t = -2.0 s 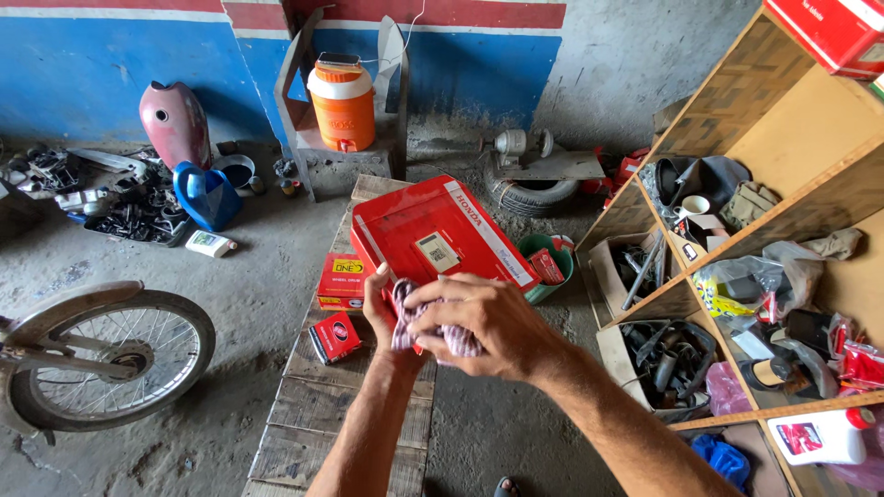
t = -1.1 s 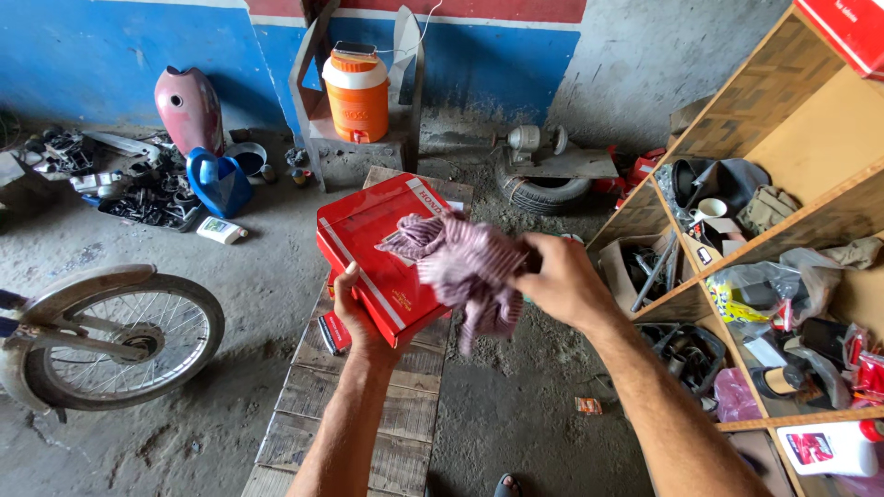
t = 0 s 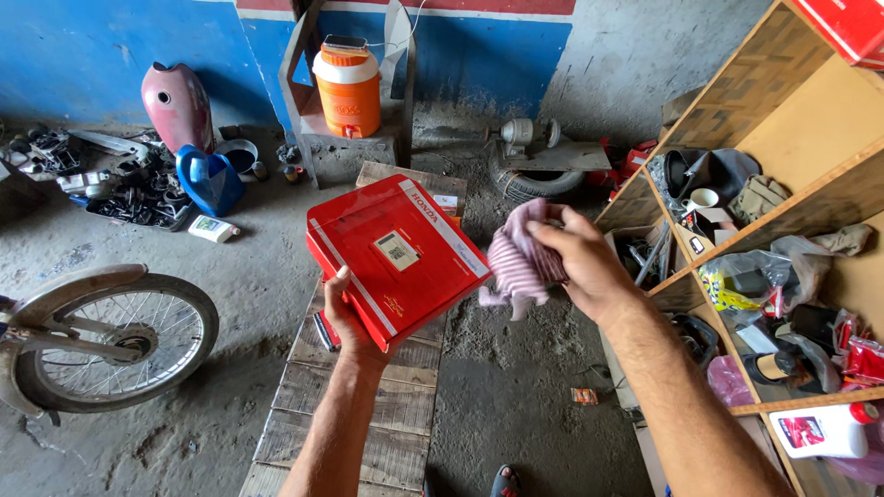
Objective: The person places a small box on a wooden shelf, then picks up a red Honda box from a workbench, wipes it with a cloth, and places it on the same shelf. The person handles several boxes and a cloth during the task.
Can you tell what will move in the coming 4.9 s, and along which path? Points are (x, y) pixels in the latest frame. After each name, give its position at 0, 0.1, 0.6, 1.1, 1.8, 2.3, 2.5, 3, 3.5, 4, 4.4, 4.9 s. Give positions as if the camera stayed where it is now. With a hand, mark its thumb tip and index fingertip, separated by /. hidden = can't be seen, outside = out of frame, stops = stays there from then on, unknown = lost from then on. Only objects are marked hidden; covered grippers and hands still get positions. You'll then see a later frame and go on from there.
flat red Honda box: (398, 258) (400, 259) (414, 263) (416, 263) (412, 252) (412, 252) (416, 254) (422, 255) (430, 260) (443, 264) (441, 261) (465, 263)
pink striped cloth: (524, 260) (509, 272) (486, 308) (461, 284) (447, 274) (459, 269) (467, 264) (466, 272) (470, 264) (481, 272) (473, 266) (495, 267)
left hand: (344, 273)/(371, 248) (350, 276)/(377, 257) (367, 278)/(391, 264) (372, 276)/(414, 253) (364, 273)/(394, 257) (366, 267)/(386, 258) (377, 275)/(404, 254) (355, 261)/(401, 245) (373, 264)/(403, 246) (372, 260)/(414, 244) (373, 260)/(422, 245) (392, 256)/(429, 237)
right hand: (539, 225)/(528, 217) (519, 231)/(517, 227) (510, 233)/(511, 224) (469, 271)/(454, 234) (410, 322)/(391, 284) (396, 303)/(393, 272) (406, 292)/(396, 251) (416, 316)/(392, 275) (415, 287)/(400, 247) (419, 303)/(402, 258) (431, 287)/(414, 246) (431, 291)/(419, 249)

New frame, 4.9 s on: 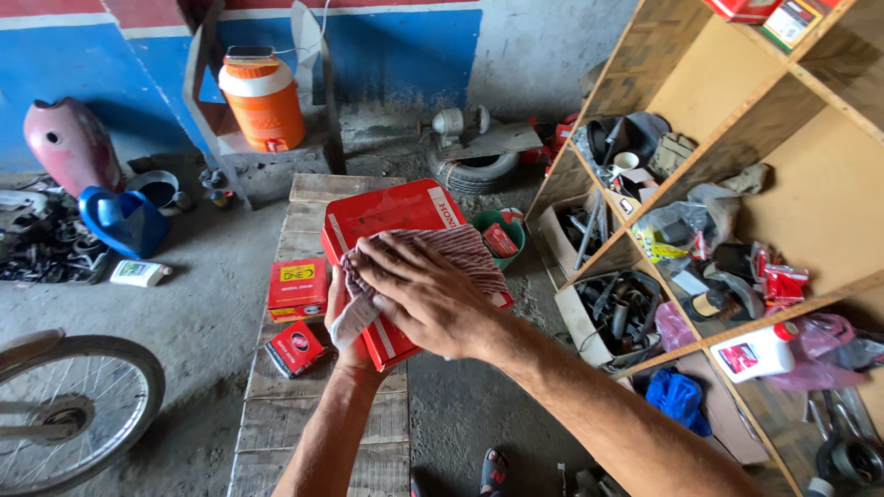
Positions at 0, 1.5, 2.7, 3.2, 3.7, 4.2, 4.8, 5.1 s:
flat red Honda box: (410, 265) (484, 260) (566, 243) (549, 259) (556, 266) (542, 265) stops
pink striped cloth: (439, 264) (547, 281) (624, 275) (612, 300) (598, 254) (584, 244) (583, 249) (585, 251)
left hand: (333, 272)/(369, 245) (423, 253)/(456, 240) (536, 264)/(531, 248) (523, 274)/(522, 262) (520, 269)/(535, 260) (495, 253)/(518, 256) (472, 247)/(503, 244) (477, 246)/(499, 242)
right hand: (379, 301)/(358, 261) (549, 271)/(537, 231) (638, 248)/(628, 210) (624, 257)/(617, 215) (597, 235)/(603, 189) (563, 240)/(567, 190) (517, 281)/(501, 235) (505, 269)/(488, 219)

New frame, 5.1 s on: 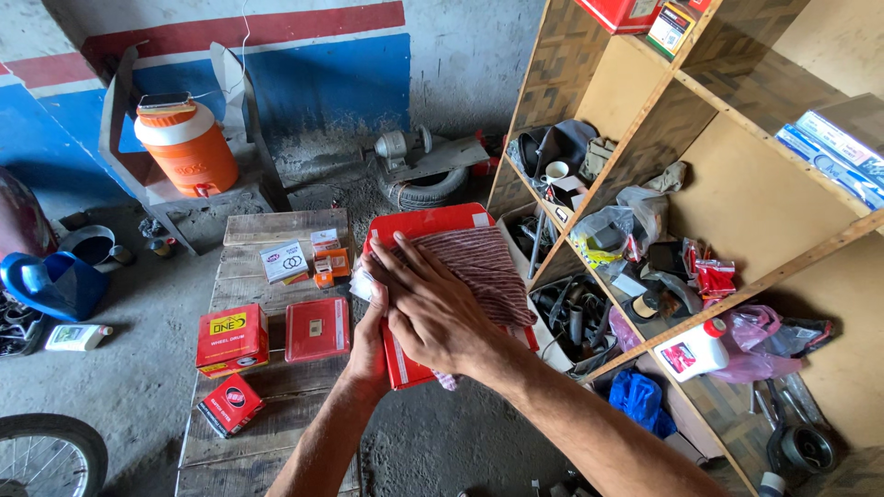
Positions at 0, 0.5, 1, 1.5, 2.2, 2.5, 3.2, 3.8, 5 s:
flat red Honda box: (445, 293) (447, 298) (445, 301) (433, 293) (428, 286) (423, 281) (406, 286) (373, 280) (362, 277)
pink striped cloth: (474, 279) (467, 279) (468, 266) (452, 278) (458, 276) (452, 260) (439, 259) (437, 318) (430, 287)
left hand: (372, 284)/(409, 272) (384, 291)/(413, 277) (363, 293)/(412, 280) (307, 295)/(371, 268) (355, 283)/(393, 268) (377, 286)/(397, 273) (361, 294)/(386, 285) (329, 294)/(350, 284) (318, 296)/(338, 279)
right hand: (393, 307)/(373, 257) (393, 290)/(377, 238) (406, 268)/(390, 221) (380, 313)/(359, 268) (383, 294)/(369, 248) (380, 273)/(357, 227) (435, 232)/(431, 195) (434, 258)/(425, 224) (429, 251)/(417, 215)

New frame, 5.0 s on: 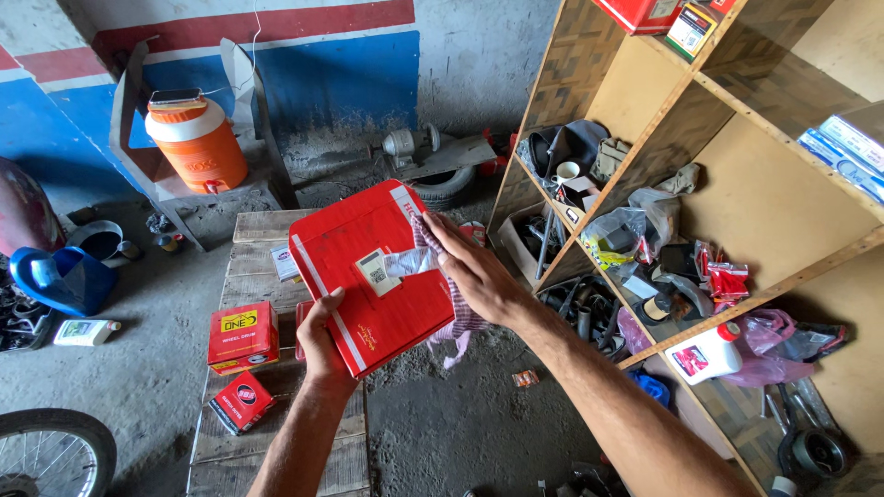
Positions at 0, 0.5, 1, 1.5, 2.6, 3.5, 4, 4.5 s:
flat red Honda box: (377, 276) (386, 281) (388, 282) (366, 279) (364, 274) (341, 272) (344, 275) (356, 286)
pink striped cloth: (447, 287) (458, 298) (447, 265) (447, 287) (446, 279) (436, 321) (442, 321) (436, 339)
left hand: (334, 295)/(353, 278) (339, 297)/(358, 282) (339, 297)/(352, 281) (321, 296)/(339, 284) (321, 292)/(340, 274) (305, 295)/(316, 274) (306, 300)/(321, 279) (313, 311)/(328, 289)
right hand: (447, 252)/(434, 215) (457, 236)/(447, 204) (446, 218)/(433, 192) (445, 237)/(431, 224) (441, 238)/(429, 221) (459, 270)/(441, 253) (461, 269)/(444, 258) (446, 269)/(431, 262)

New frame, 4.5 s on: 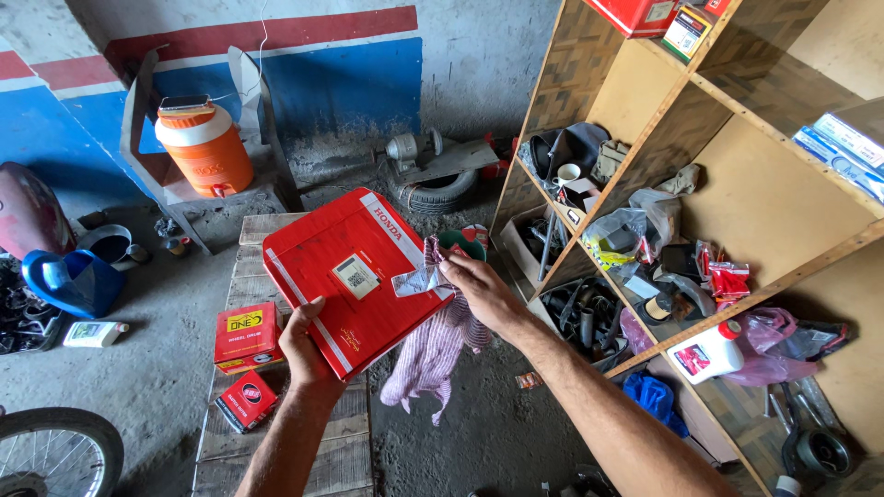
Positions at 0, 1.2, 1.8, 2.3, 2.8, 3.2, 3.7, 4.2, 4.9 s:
flat red Honda box: (358, 282) (380, 289) (359, 277) (353, 271) (356, 272) (389, 281) (395, 307) (407, 315) (397, 311)
pink striped cloth: (437, 334) (427, 253) (432, 335) (428, 321) (423, 351) (408, 363) (444, 243) (441, 241) (439, 254)
left hand: (316, 305)/(331, 285) (335, 307)/(351, 287) (322, 301)/(337, 281) (327, 299)/(336, 280) (343, 306)/(347, 286) (270, 304)/(351, 283) (343, 312)/(350, 298) (364, 317)/(378, 303) (345, 317)/(360, 298)
right hand: (446, 265)/(432, 259) (445, 246)/(427, 251) (460, 260)/(451, 255) (457, 263)/(449, 252) (448, 256)/(467, 244) (466, 247)/(463, 241) (453, 246)/(455, 228) (455, 243)/(458, 235) (455, 241)/(445, 248)

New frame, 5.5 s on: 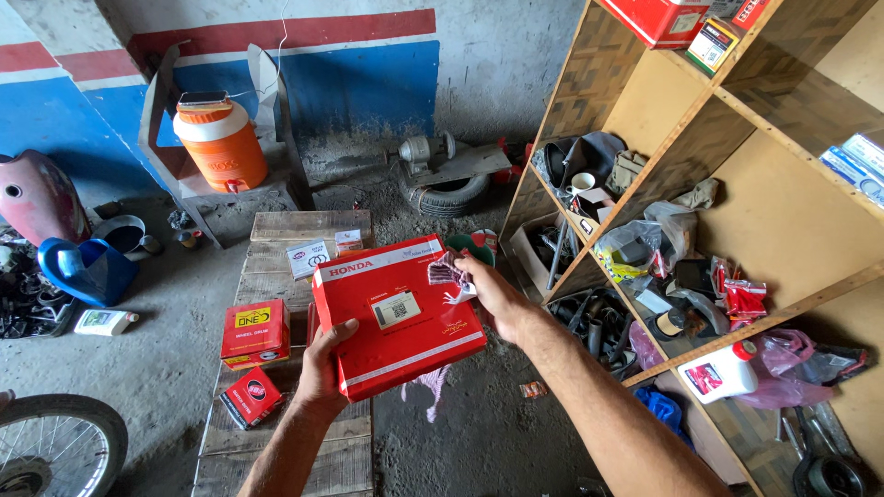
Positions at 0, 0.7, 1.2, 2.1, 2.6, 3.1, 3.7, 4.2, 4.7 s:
pink striped cloth: (450, 277) (450, 261) (437, 263) (426, 250) (421, 250) (423, 268) (430, 261) (425, 260) (431, 322)
left hand: (349, 323)/(363, 306) (342, 321)/(352, 296) (348, 319)/(361, 297) (342, 322)/(350, 296) (341, 320)/(352, 297) (337, 318)/(341, 300) (342, 321)/(354, 295) (343, 319)/(356, 295) (337, 315)/(342, 297)
right hand: (459, 260)/(444, 271) (458, 242)/(452, 227) (454, 241)/(450, 218) (442, 223)/(421, 222) (438, 229)/(422, 223) (441, 252)/(427, 250) (445, 236)/(429, 256) (441, 240)/(425, 243) (448, 258)/(434, 253)

